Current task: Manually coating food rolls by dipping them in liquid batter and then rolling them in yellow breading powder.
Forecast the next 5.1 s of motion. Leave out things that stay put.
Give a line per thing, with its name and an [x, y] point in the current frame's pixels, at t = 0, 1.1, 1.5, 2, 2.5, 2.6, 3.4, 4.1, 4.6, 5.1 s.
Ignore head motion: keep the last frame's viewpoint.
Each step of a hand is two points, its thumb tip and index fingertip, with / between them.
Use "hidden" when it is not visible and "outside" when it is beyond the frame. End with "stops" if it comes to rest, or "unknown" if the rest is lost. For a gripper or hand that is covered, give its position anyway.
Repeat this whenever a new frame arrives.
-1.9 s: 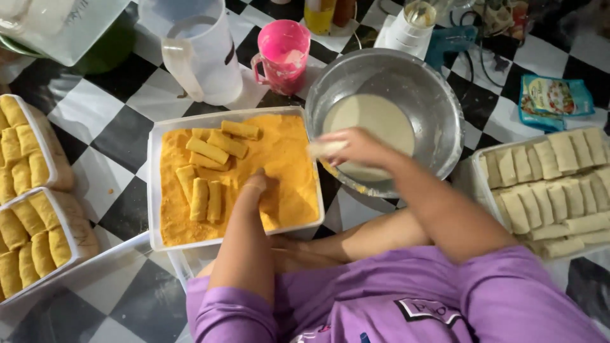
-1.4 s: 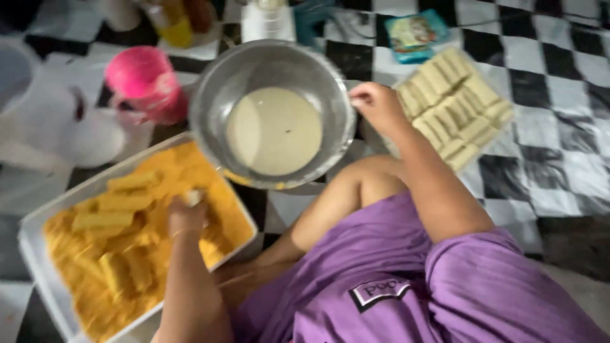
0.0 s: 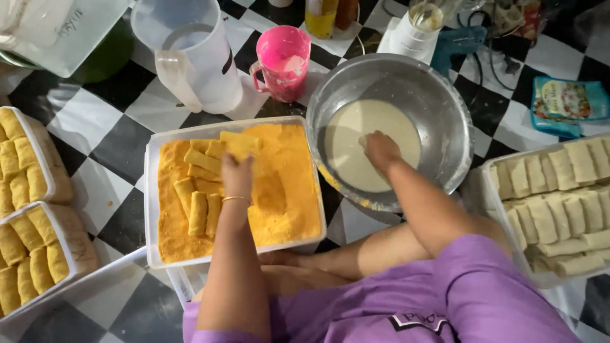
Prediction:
food roll: [365, 142] [293, 188] [255, 163] [287, 176] [293, 177] [280, 190] [264, 186] [244, 181] stops
food roll: hidden hidden hidden [536, 210] [499, 144] [425, 129] [379, 114] [315, 184] stops
left hand: [252, 156]/[239, 154] [273, 158]/[271, 173] [266, 173]/[247, 161] [265, 159]/[273, 168] [284, 189]/[287, 167] [287, 189]/[279, 185] [231, 146]/[191, 138] [290, 156]/[294, 171] [274, 152]/[258, 152] [285, 150]/[293, 161]
right hand: [366, 150]/[369, 143] [311, 154]/[307, 154] [510, 171]/[516, 163] [524, 217]/[542, 210] [505, 144]/[510, 125] [432, 128]/[429, 119] [368, 120]/[371, 100] [324, 160]/[321, 159] [545, 192]/[551, 185] [561, 203]/[578, 203]

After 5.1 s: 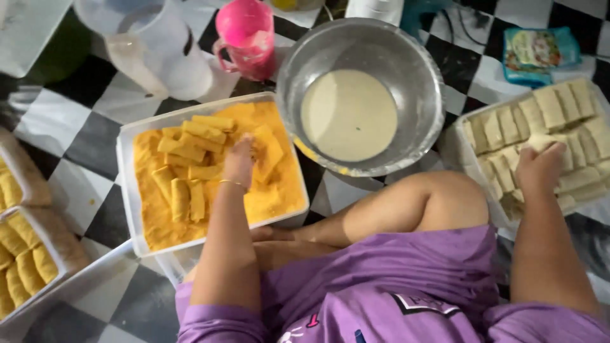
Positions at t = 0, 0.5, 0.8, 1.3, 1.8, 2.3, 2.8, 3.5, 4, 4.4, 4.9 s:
food roll: [268, 151] [254, 172] [156, 155] [162, 164] stops
food roll: [540, 143] [355, 106] [342, 111] [341, 88] [274, 157] [274, 157] [274, 157] [259, 160] [230, 117] stops
food roll: hidden hidden hidden hidden hidden hidden [571, 126] [363, 111] [337, 88] [308, 119] [253, 172]
left hand: [246, 137]/[258, 146] [267, 184]/[256, 172] [202, 155]/[161, 155] [271, 167]/[261, 142] [258, 137]/[263, 151] [250, 145]/[236, 144] [243, 137]/[251, 140] [269, 183]/[259, 169] [273, 173]/[260, 160] [263, 177]/[249, 163] [257, 178]/[253, 176]
right hand: [532, 150]/[548, 147] [356, 114]/[361, 106] [344, 122]/[349, 112] [345, 98]/[351, 82] [293, 140]/[287, 136] [504, 122]/[509, 114] [554, 130]/[573, 127] [364, 117]/[368, 106] [331, 94]/[329, 73] [322, 136]/[304, 109] [366, 98]/[364, 92]

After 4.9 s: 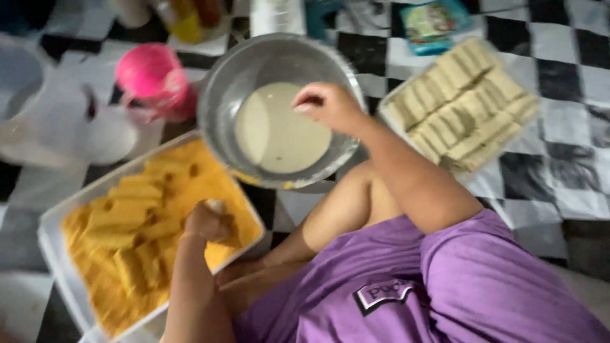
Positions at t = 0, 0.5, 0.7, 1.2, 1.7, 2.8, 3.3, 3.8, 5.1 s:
food roll: [213, 209] [225, 201] [225, 201] [233, 207] [136, 210] [149, 197] stops
food roll: hidden [416, 93] [433, 81] [308, 96] [278, 125] [207, 201] [224, 190] [229, 189] [128, 210]
food roll: hidden hidden hidden hidden hidden hidden [429, 86] [327, 75] [248, 164]
left hand: [221, 212]/[217, 211] [197, 182]/[193, 190] [187, 189]/[202, 189] [240, 224]/[234, 204] [161, 197]/[115, 199] [222, 204]/[205, 202] [197, 188]/[208, 198] [236, 206]/[223, 186] [236, 211]/[217, 199]
right hand: [299, 111]/[295, 105] [412, 102]/[420, 99] [427, 86]/[437, 85] [308, 101]/[310, 98] [266, 118]/[264, 116] [313, 98]/[309, 91] [423, 96]/[437, 93] [327, 79]/[329, 74] [252, 170]/[236, 162]

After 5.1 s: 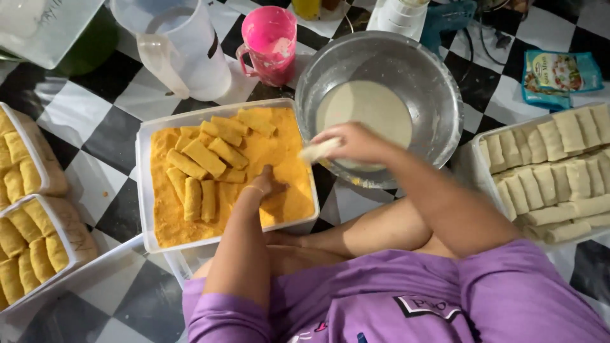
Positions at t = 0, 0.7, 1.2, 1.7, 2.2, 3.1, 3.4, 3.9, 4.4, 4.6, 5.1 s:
food roll: [320, 150] [286, 163] [286, 163] [283, 166] [228, 127] [218, 123] stops
food roll: hidden hidden [510, 134] [392, 111] [364, 111] [298, 167] [264, 167] [289, 164] [295, 164] [281, 189] [240, 120]
food roll: hidden hidden hidden hidden hidden hidden hidden [524, 177] [437, 99] [385, 112] [357, 107]
left hand: [285, 188]/[271, 171] [279, 158]/[259, 158] [265, 145]/[270, 148] [290, 177]/[279, 168] [254, 144]/[254, 138] [301, 157]/[285, 157] [275, 172]/[256, 165] [267, 152]/[270, 159] [294, 179]/[289, 156] [295, 184]/[280, 173] [242, 140]/[222, 129]
right hand: [328, 156]/[314, 144] [500, 138]/[503, 135] [502, 137]/[513, 138] [387, 114]/[393, 104] [352, 102]/[351, 97] [325, 134]/[321, 130] [469, 130]/[470, 122] [519, 184]/[529, 184] [433, 101]/[440, 102] [381, 116]/[385, 103] [349, 102]/[342, 91]

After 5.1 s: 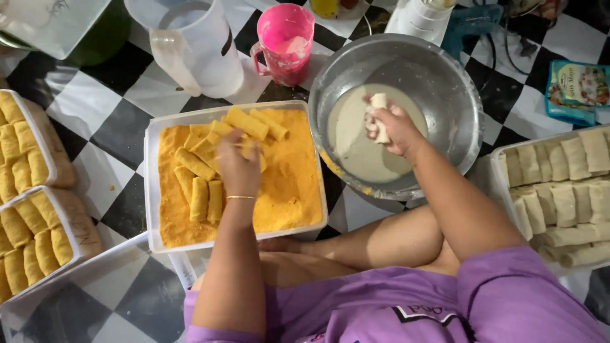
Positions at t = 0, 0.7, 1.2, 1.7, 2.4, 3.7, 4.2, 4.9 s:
food roll: [379, 117] [316, 184] [264, 179] [293, 175] [290, 197] [298, 116] stops
food roll: hidden hidden hidden [534, 198] [405, 116] [309, 184] [309, 184] [305, 176]
left hand: [258, 144]/[239, 132] [300, 166]/[293, 180] [275, 182]/[262, 164] [278, 157]/[285, 165] [297, 192]/[291, 183] [289, 159]/[282, 174] [286, 168]/[268, 162] [309, 174]/[292, 171]
right hand: [372, 111]/[365, 99] [324, 180]/[314, 174] [489, 145]/[492, 137] [530, 204]/[540, 205] [409, 124]/[413, 116] [322, 169]/[319, 165] [546, 185]/[555, 181] [563, 183]/[551, 187]

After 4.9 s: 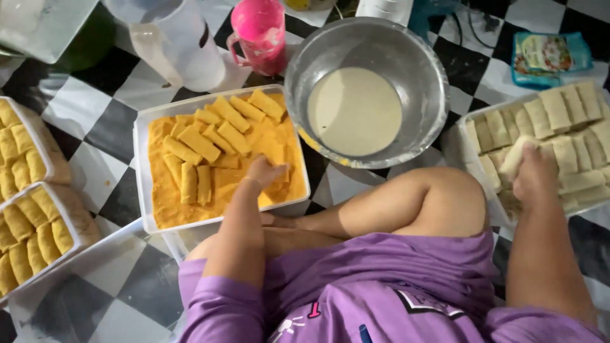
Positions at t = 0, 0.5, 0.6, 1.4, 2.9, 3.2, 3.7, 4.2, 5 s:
food roll: [280, 165] [279, 170] [278, 176] [230, 89] stops
food roll: [516, 157] [384, 107] [381, 115] [380, 96] [279, 161] [281, 162] [191, 120] [199, 122] [199, 122]
food roll: hidden hidden hidden hidden [559, 149] [427, 67] [350, 107] [368, 92] [284, 174]
left hand: [284, 162]/[269, 162] [283, 188]/[274, 167] [284, 189]/[274, 172] [273, 157]/[261, 156] [265, 146]/[266, 149] [281, 179]/[276, 164] [215, 130]/[186, 128] [289, 168]/[278, 143] [278, 171]/[283, 157]
right hand: [527, 148]/[518, 153] [377, 110]/[384, 97] [378, 119]/[383, 107] [375, 101]/[384, 85] [537, 147]/[556, 150] [432, 73]/[434, 68] [355, 110]/[355, 103] [354, 88]/[358, 67] [316, 131]/[312, 127]

